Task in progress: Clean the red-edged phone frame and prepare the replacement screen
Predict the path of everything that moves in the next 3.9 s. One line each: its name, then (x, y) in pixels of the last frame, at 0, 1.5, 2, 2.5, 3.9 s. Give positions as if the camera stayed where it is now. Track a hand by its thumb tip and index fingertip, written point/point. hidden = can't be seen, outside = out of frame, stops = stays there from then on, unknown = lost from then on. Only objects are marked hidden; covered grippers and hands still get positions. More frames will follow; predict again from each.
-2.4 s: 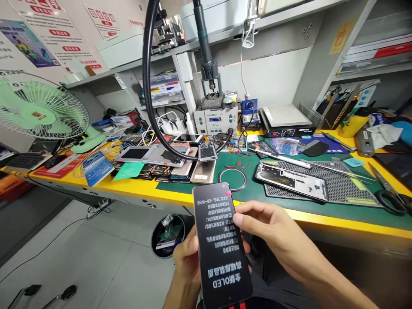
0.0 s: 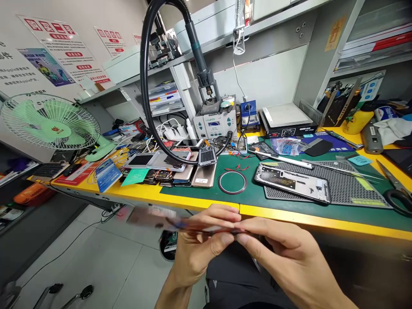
replacement phone screen: (187, 223) (227, 241) (253, 227) (270, 219) (272, 217)
metal scalpel knife: (354, 173) (354, 173) (354, 173) outside (325, 216)
small red sticker: hidden (239, 219) (262, 199) (276, 186) (276, 189)
right hand: (236, 239)/(228, 230) (235, 226)/(231, 233) (345, 170)/(346, 163) (344, 175)/(355, 176) (298, 202)/(298, 192)

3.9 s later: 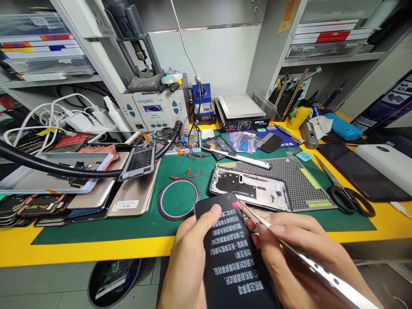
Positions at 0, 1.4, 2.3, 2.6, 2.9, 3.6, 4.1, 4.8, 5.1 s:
metal scalpel knife: (306, 260) (295, 252) (293, 248) (291, 246) stops

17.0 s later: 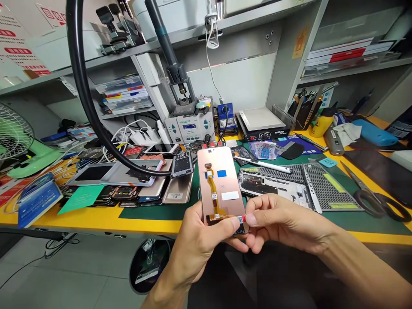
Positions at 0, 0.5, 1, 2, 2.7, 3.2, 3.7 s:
replacement phone screen: (221, 191) (218, 181) (216, 178) (210, 175) (168, 184) hidden hidden
small red sticker: (245, 219) (239, 206) (237, 202) (232, 196) (275, 185) (218, 215) hidden
left hand: (245, 218)/(244, 210) (242, 203)/(237, 199) (236, 196)/(234, 196) (229, 191)/(226, 191) (199, 204)/(192, 203) unknown
right hand: (244, 220)/(249, 227) (237, 206)/(245, 212) (231, 204)/(240, 208) (231, 196)/(233, 201) (272, 180)/(280, 194) (221, 213)/(226, 218) (230, 220)/(232, 227)

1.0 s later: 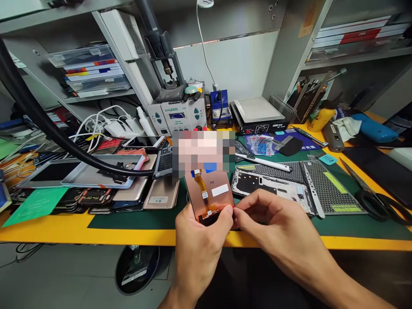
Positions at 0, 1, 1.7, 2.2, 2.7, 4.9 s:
replacement phone screen: (207, 180) (200, 177) (146, 190) hidden hidden outside
small red sticker: (234, 211) (227, 203) (277, 188) (210, 226) hidden hidden
left hand: (232, 203)/(229, 202) (223, 197)/(219, 195) (186, 214)/(178, 211) unknown
right hand: (227, 215)/(236, 218) (227, 204)/(229, 209) (275, 184)/(281, 198) (214, 225)/(219, 229) (224, 231)/(226, 239) outside

